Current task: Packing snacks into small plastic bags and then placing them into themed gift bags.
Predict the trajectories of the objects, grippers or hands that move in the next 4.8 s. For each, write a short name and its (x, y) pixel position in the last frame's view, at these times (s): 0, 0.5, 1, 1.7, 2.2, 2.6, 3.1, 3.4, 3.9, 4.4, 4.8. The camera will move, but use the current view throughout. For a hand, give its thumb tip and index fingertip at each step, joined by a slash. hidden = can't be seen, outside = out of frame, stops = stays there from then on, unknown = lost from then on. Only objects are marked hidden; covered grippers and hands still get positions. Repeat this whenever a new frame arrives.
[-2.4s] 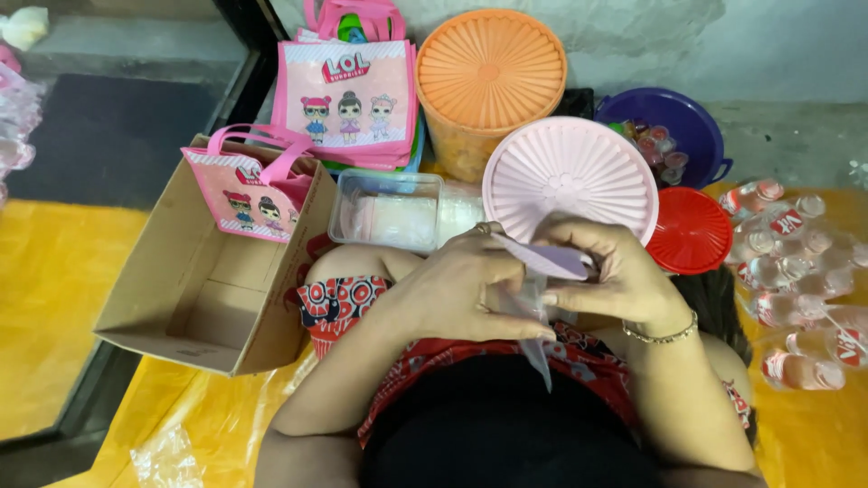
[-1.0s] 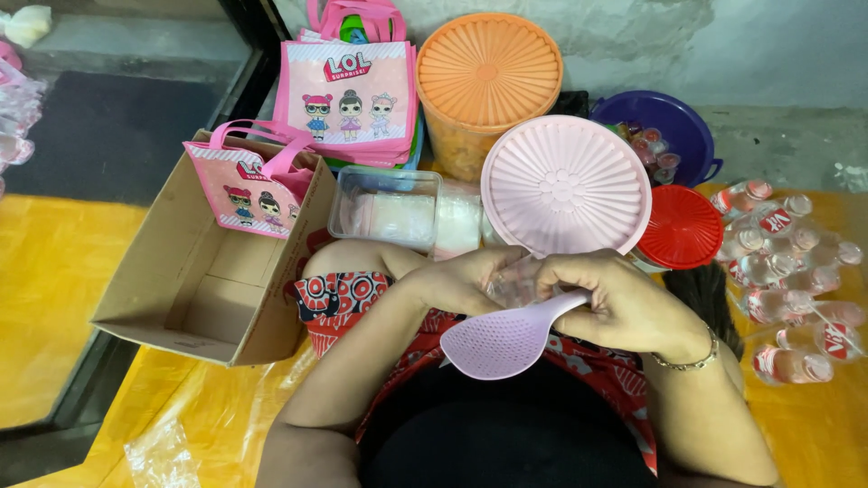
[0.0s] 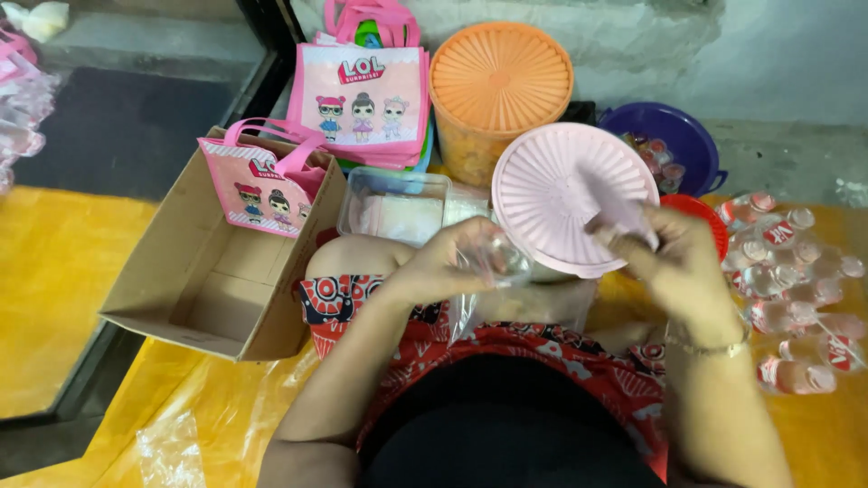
light pink plastic rice paddle: (618, 210) (611, 79) (554, 57) (579, 14) outside outside (759, 151) (730, 171) (732, 178) (626, 77) (510, 70)
small clear plastic bag: (481, 278) (455, 220) (427, 230) (432, 237) (433, 238) (433, 236) (435, 239) (436, 243) (426, 245) (423, 159) (425, 153)
round orange ribbed lid: (500, 77) (500, 77) (499, 76) (502, 67) (494, 37) (531, 6) (651, 142) (651, 148) (661, 153) (653, 146) (653, 146)
left hand: (500, 286)/(506, 242) (471, 209)/(454, 180) (439, 216)/(429, 197) (445, 227)/(436, 209) (443, 226)/(434, 213) (443, 225)/(434, 210) (443, 224)/(435, 203) (446, 227)/(436, 210) (433, 233)/(425, 211) (443, 166)/(429, 141) (442, 160)/(425, 140)
right hand: (598, 233)/(591, 229) (616, 106)/(617, 125) (565, 74)/(577, 87) (572, 53)/(583, 61) (564, 19)/(570, 21) outside (715, 182)/(725, 186) (684, 189)/(683, 198) (699, 200)/(702, 213) (660, 92)/(653, 101) (532, 76)/(525, 75)

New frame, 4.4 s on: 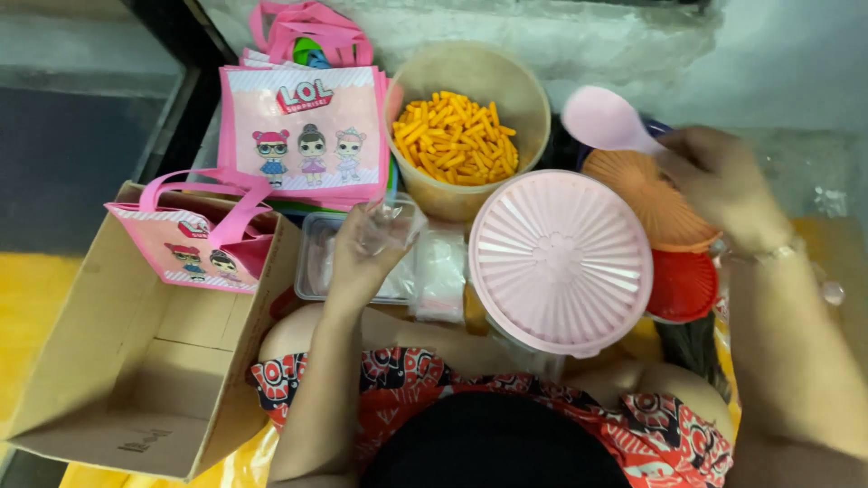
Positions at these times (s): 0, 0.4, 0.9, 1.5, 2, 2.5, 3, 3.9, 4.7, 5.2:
light pink plastic rice paddle: (621, 129) (484, 95) (483, 136) (475, 148) (472, 124) (507, 70) (520, 58) outside (496, 22) (505, 30)
small clear plastic bag: (388, 233) (391, 219) (398, 226) (423, 222) (396, 208) (436, 129) (474, 113) (459, 95) (497, 108) (502, 99)
portion of orange snack sticks: hidden hidden hidden hidden (454, 128) (492, 72) (495, 70) (457, 69) (500, 117) (487, 121)
left hand: (412, 239)/(393, 211) (411, 225)/(389, 203) (415, 231)/(397, 213) (436, 231)/(419, 204) (425, 217)/(389, 181) (455, 134)/(428, 106) (502, 108)/(464, 81) (482, 79)/(438, 58) (483, 97)/(488, 89) (475, 88)/(481, 86)
right hand: (661, 151)/(651, 157) (509, 104)/(501, 101) (502, 124)/(492, 126) (492, 144)/(477, 141) (500, 119)/(493, 115) (564, 69)/(537, 60) (566, 39)/(542, 45) (532, 17)/outside (506, 88)/(516, 58) (539, 76)/(524, 58)

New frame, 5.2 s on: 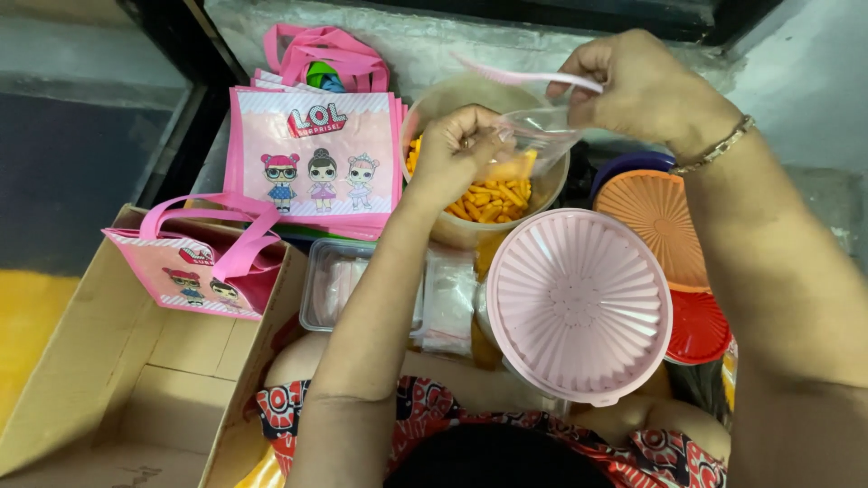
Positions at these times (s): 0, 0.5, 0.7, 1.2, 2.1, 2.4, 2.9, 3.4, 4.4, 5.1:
light pink plastic rice paddle: (536, 77) (563, 37) (546, 65) (523, 88) (511, 120) (499, 117) (490, 131) (491, 155) (481, 172) (500, 120)
small clear plastic bag: (529, 146) (512, 136) (519, 144) (517, 140) (413, 225) (445, 241) (444, 238) (444, 236) (442, 236) (438, 153)
portion of orange snack sticks: (513, 167) (496, 159) (493, 172) (507, 164) hidden hidden hidden hidden hidden hidden
left hand: (501, 134)/(509, 132) (497, 179)/(493, 163) (491, 186)/(496, 142) (457, 171)/(386, 118) (443, 235)/(416, 200) (466, 254)/(440, 216) (464, 254)/(442, 220) (465, 249)/(443, 217) (465, 244)/(442, 217) (462, 169)/(419, 134)
right hand: (569, 126)/(554, 106) (570, 79)/(578, 97) (565, 101)/(572, 118) (546, 126)/(556, 141) (532, 130)/(532, 124) (517, 121)/(521, 132) (502, 137)/(516, 147) (497, 156)/(507, 165) (469, 166)/(471, 173) (513, 124)/(517, 135)

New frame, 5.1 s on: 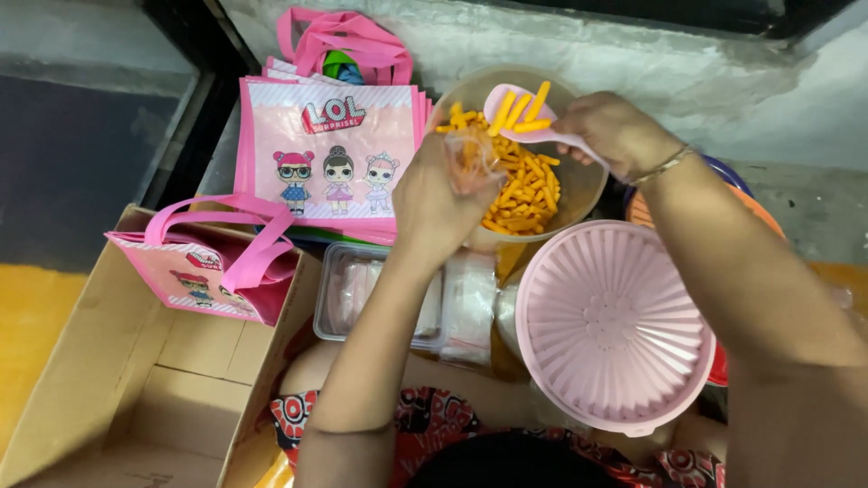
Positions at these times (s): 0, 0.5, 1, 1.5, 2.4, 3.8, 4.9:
light pink plastic rice paddle: (536, 122) (607, 88) (574, 96) (539, 138) (499, 178) (549, 109) (546, 95)
small clear plastic bag: (472, 163) (547, 154) (540, 139) (498, 128) (462, 211) (490, 156) (523, 135)
left hand: (498, 182)/(451, 141) (580, 144)/(538, 124) (559, 141)/(520, 116) (530, 144)/(488, 100) (493, 216)/(465, 185) (523, 177)/(471, 118) (541, 145)/(498, 119)
right hand: (550, 127)/(555, 139) (644, 88)/(655, 108) (605, 97)/(622, 100) (566, 144)/(566, 154) (505, 178)/(505, 188) (575, 99)/(566, 107) (575, 101)/(563, 95)

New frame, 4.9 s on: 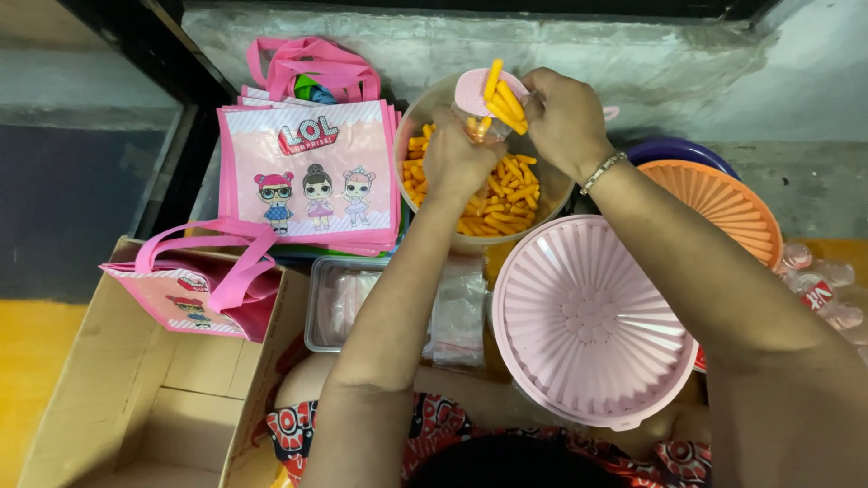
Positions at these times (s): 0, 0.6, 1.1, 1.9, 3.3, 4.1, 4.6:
light pink plastic rice paddle: (502, 95) (501, 79) (515, 74) (507, 92) (627, 401) (644, 378) (714, 349)
small clear plastic bag: (483, 136) (479, 131) (478, 129) (487, 149) (546, 418) (554, 461) (576, 413)
portion of orange snack sticks: hidden hidden (472, 121) (481, 161) (543, 430) (545, 481) (557, 429)
left hand: (501, 144)/(459, 123) (495, 135)/(452, 99) (486, 139)/(451, 89) (484, 182)/(473, 139) (512, 406)/(514, 327) (523, 446)/(523, 434) (531, 448)/(535, 386)
right hand: (530, 98)/(518, 93) (526, 82)/(522, 74) (490, 114)/(515, 99) (506, 117)/(511, 124) (647, 386)/(638, 401) (625, 393)/(647, 420) (661, 357)/(690, 388)

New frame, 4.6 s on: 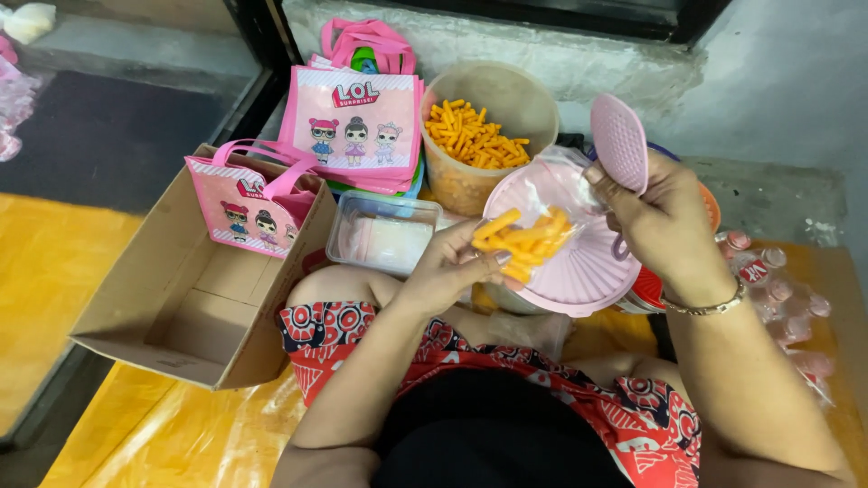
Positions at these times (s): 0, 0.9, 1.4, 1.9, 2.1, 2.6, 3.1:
light pink plastic rice paddle: (620, 160) (607, 162) (579, 166) (561, 183) (548, 180) (501, 185) (461, 138)
small clear plastic bag: (536, 228) (526, 217) (524, 245) (512, 249) (503, 229) (474, 214) (455, 196)
portion of orange snack sticks: (522, 241) (515, 225) (518, 259) (505, 259) (503, 243) (477, 227) (462, 209)
left hand: (503, 259)/(510, 222) (494, 244)/(504, 216) (501, 246)/(502, 239) (495, 228)/(509, 235) (486, 236)/(487, 198) (495, 232)/(452, 161) (468, 210)/(449, 154)
right hand: (590, 173)/(607, 193) (581, 177)/(600, 198) (562, 184)/(570, 195) (550, 200)/(558, 208) (542, 202)/(549, 210) (495, 206)/(497, 200) (459, 165)/(467, 158)

